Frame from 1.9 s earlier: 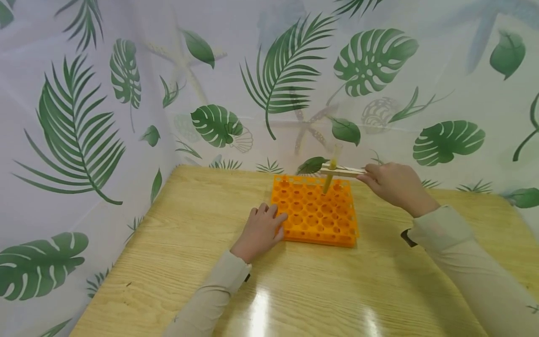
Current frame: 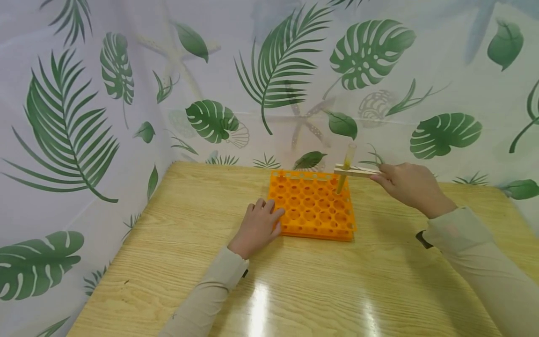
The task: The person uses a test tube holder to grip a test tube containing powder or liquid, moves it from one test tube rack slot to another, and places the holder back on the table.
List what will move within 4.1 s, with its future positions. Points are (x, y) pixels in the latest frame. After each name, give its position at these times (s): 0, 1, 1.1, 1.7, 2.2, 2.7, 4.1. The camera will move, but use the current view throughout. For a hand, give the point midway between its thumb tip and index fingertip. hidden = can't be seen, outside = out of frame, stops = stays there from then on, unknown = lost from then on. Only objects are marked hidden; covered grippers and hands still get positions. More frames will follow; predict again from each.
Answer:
glass test tube with yellow liquid: (345, 168) (352, 173) (352, 173) (353, 177) (352, 179) stops
wooden test tube holder: (358, 170) (365, 175) (365, 175) (365, 180) (364, 182) (363, 183) (362, 187)
right hand: (380, 181) (387, 185) (387, 186) (386, 189) (384, 191) (383, 192) (381, 196)

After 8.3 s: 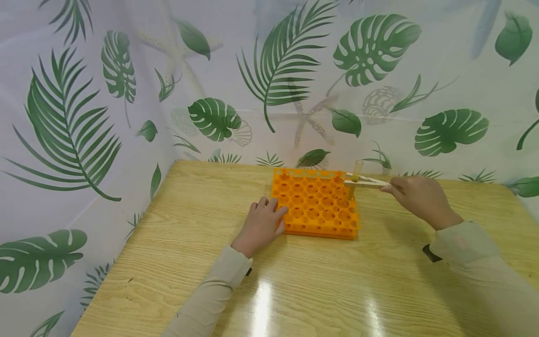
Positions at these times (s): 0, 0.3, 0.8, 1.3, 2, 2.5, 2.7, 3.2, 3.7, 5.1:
wooden test tube holder: (369, 183) (369, 181) (369, 178) (370, 173) (370, 168) (372, 166) (372, 165) (372, 162) (375, 158) (401, 153)
right hand: (388, 192) (387, 189) (388, 186) (389, 183) (390, 178) (392, 176) (391, 175) (393, 173) (395, 169) (414, 166)

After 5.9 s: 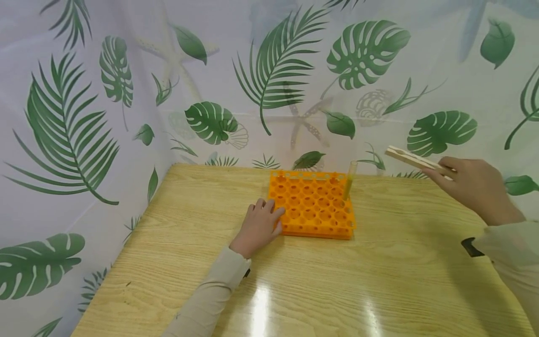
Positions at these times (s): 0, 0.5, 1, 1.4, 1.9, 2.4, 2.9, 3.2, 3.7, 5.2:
wooden test tube holder: (415, 161) (425, 165) (432, 173) (438, 186) (443, 204) (446, 217) (446, 225) (447, 228) (447, 233) (446, 235)
right hand: (426, 173) (434, 174) (439, 182) (442, 193) (447, 210) (448, 221) (450, 228) (451, 230) (451, 235) (447, 245)

